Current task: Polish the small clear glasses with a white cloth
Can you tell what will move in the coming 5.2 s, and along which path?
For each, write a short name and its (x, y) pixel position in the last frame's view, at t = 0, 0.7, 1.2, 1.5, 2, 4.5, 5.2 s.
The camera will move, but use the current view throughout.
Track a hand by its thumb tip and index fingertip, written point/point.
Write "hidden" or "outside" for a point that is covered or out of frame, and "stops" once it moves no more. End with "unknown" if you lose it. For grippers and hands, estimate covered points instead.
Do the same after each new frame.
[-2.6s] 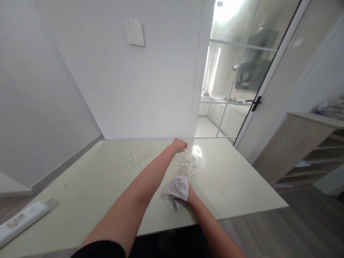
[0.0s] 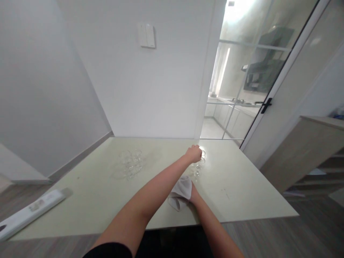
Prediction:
white cloth: (182, 191) (179, 191) (179, 192) (179, 193) (181, 190) (186, 188) (188, 188)
small clear stemmed glass: (199, 164) (151, 173) (136, 177) (133, 177) stops
left hand: (201, 160)/(200, 158) (154, 163)/(153, 165) (140, 170)/(137, 169) (136, 172)/(136, 169) (172, 183)/(173, 167) (185, 191)/(179, 198) (142, 181)/(121, 176)

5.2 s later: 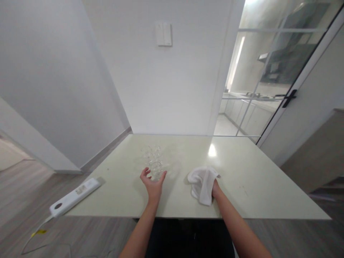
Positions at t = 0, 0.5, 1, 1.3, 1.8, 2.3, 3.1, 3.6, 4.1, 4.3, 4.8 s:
white cloth: (208, 183) (209, 183) (204, 185) (203, 183) (203, 184) (200, 186) (202, 185) (201, 190) stops
small clear stemmed glass: (155, 170) (195, 176) (196, 179) (194, 178) (197, 177) (196, 176) (197, 173) (199, 181) (198, 181) (198, 181) (198, 178)
left hand: (165, 173)/(147, 168) (195, 183)/(192, 168) (194, 180)/(193, 177) (193, 178)/(190, 179) (193, 178)/(189, 178) (191, 174)/(188, 177) (188, 174)/(186, 174) (187, 173)/(187, 178) stops

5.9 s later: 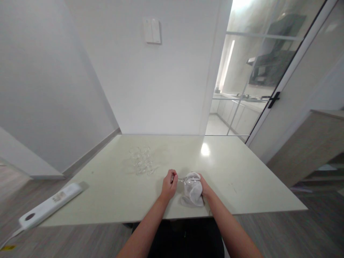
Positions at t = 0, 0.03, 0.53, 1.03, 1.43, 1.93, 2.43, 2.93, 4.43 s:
white cloth: (193, 191) (193, 192) (192, 192) (192, 192) (193, 191) (191, 186) (187, 196) stops
small clear stemmed glass: (190, 181) (190, 181) (189, 180) (189, 180) (189, 180) (197, 171) (184, 176) stops
left hand: (177, 176)/(177, 177) (177, 176)/(177, 177) (176, 176)/(176, 177) (176, 175)/(176, 176) (175, 175)/(174, 177) (186, 180)/(184, 178) (180, 177)/(179, 171) (180, 177)/(181, 169) (182, 179)/(183, 170)
right hand: (188, 181)/(188, 182) (188, 181)/(188, 182) (188, 183)/(188, 183) (189, 182)/(188, 181) (187, 181)/(187, 180) (193, 172)/(191, 174) (182, 189)/(181, 185) (182, 188)/(181, 183) (181, 191)/(178, 182)

